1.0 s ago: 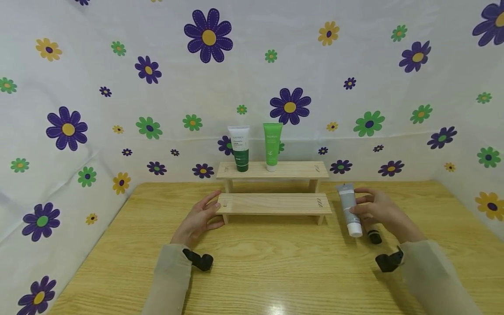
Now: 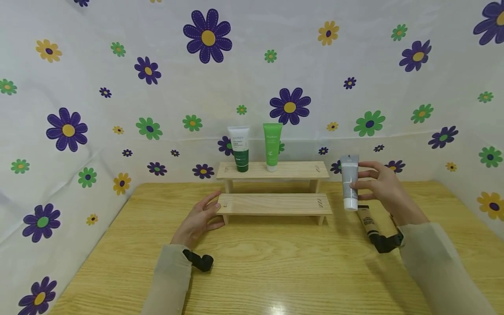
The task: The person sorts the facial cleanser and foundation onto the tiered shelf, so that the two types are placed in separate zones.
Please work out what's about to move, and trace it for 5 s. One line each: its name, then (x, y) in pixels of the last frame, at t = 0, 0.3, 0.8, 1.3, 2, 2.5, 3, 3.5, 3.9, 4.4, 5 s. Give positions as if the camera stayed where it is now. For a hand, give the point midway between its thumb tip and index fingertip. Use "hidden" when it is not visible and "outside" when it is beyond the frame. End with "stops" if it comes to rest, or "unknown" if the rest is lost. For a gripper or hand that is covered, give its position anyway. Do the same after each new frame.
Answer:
gray facial cleanser tube: (350, 182) (347, 177) (340, 170) (331, 161) (323, 150) (317, 148) (312, 149) (306, 148) stops
right hand: (352, 172) (350, 168) (343, 162) (335, 155) (328, 146) (322, 144) (317, 146) (311, 146) (312, 148) (328, 159) (348, 171)

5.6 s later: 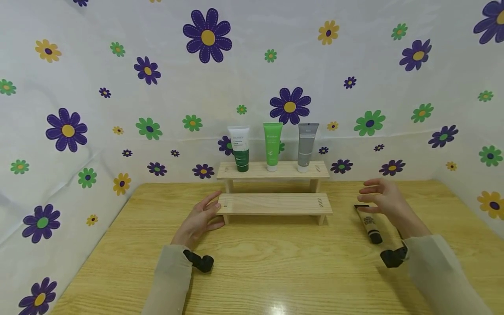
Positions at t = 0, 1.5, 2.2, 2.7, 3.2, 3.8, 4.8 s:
beige foundation tube with black cap: (369, 223) (362, 222) (360, 220) (352, 212) (339, 203) (337, 202) (299, 183)
right hand: (359, 188) (365, 212) (361, 210) (353, 203) (340, 194) (338, 193) (303, 180)

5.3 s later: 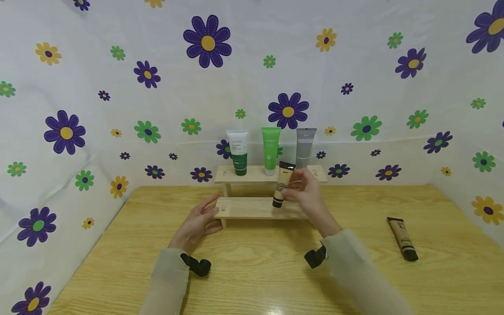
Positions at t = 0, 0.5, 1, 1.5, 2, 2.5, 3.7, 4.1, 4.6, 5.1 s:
beige foundation tube with black cap: (282, 185) (270, 187) (257, 189) (247, 191) (240, 192) stops
right hand: (286, 183) (274, 185) (262, 186) (251, 188) (245, 190) (259, 190) (301, 191) (314, 189) (334, 190) (353, 192)

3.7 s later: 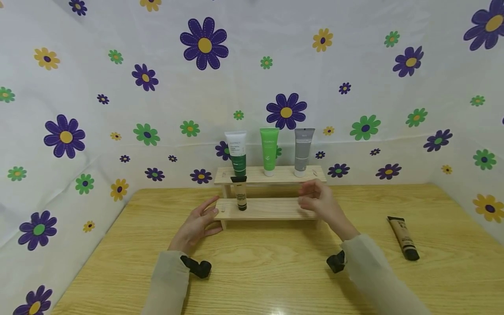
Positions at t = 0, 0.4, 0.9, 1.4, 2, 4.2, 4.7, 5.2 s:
beige foundation tube with black cap: (402, 237) (402, 237) (402, 237) (402, 237) (402, 237) hidden hidden (392, 226)
right hand: (300, 191) (313, 190) (333, 190) (352, 192) (378, 197) unknown

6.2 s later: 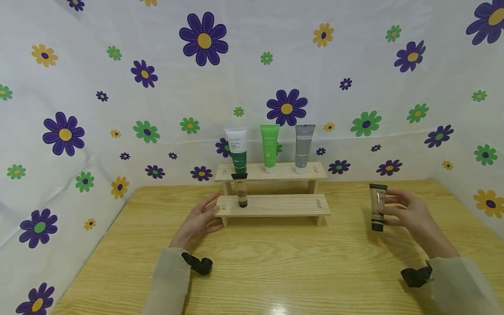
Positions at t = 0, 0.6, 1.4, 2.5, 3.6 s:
beige foundation tube with black cap: (378, 207) (364, 200) (349, 191) (332, 186) hidden
right hand: (380, 198) (367, 191) (351, 182) (335, 180) unknown

